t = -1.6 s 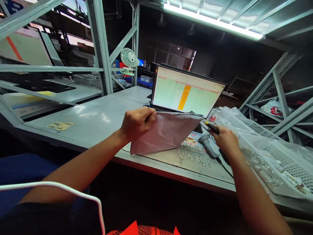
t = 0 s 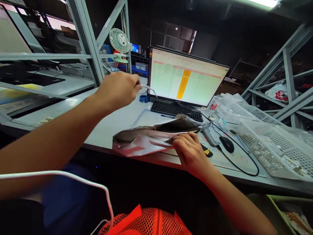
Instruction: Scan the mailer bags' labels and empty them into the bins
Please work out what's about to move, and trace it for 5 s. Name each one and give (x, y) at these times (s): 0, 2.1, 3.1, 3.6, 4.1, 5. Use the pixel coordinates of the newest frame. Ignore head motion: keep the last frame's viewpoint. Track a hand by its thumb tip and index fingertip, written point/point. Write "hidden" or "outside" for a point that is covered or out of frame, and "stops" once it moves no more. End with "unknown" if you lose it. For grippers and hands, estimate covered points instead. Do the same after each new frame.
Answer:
grey plastic mailer bag: (154, 137) (209, 164) hidden hidden hidden hidden
grey barcode scanner: (210, 134) (210, 134) (210, 134) (210, 134) (210, 134) (198, 135)
right hand: (176, 147)/(172, 151) (228, 168)/(221, 164) unknown

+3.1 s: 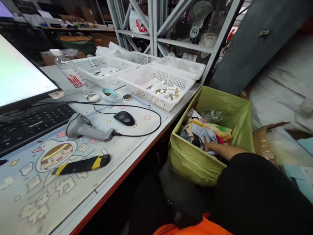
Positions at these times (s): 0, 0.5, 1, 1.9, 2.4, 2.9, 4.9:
grey barcode scanner: (87, 129) (87, 129) (87, 129) (37, 176) (58, 149) (95, 122) (95, 122)

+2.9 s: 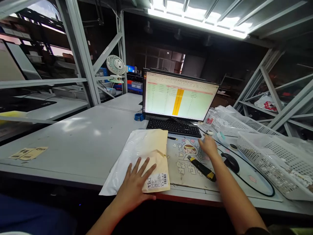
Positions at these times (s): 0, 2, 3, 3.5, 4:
left hand: (151, 193)/(155, 165) (155, 187)/(159, 185) unknown

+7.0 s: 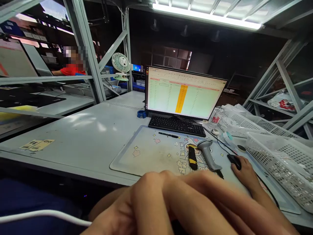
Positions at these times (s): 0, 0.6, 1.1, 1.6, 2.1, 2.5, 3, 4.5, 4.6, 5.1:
right hand: (232, 163)/(233, 155) (233, 163)/(233, 154) (231, 163)/(231, 156) (231, 163)/(232, 157) (235, 163)/(235, 155) (235, 163)/(235, 155) (235, 163)/(235, 157) (234, 162)/(235, 156) (236, 161)/(236, 156) (237, 161)/(238, 161)

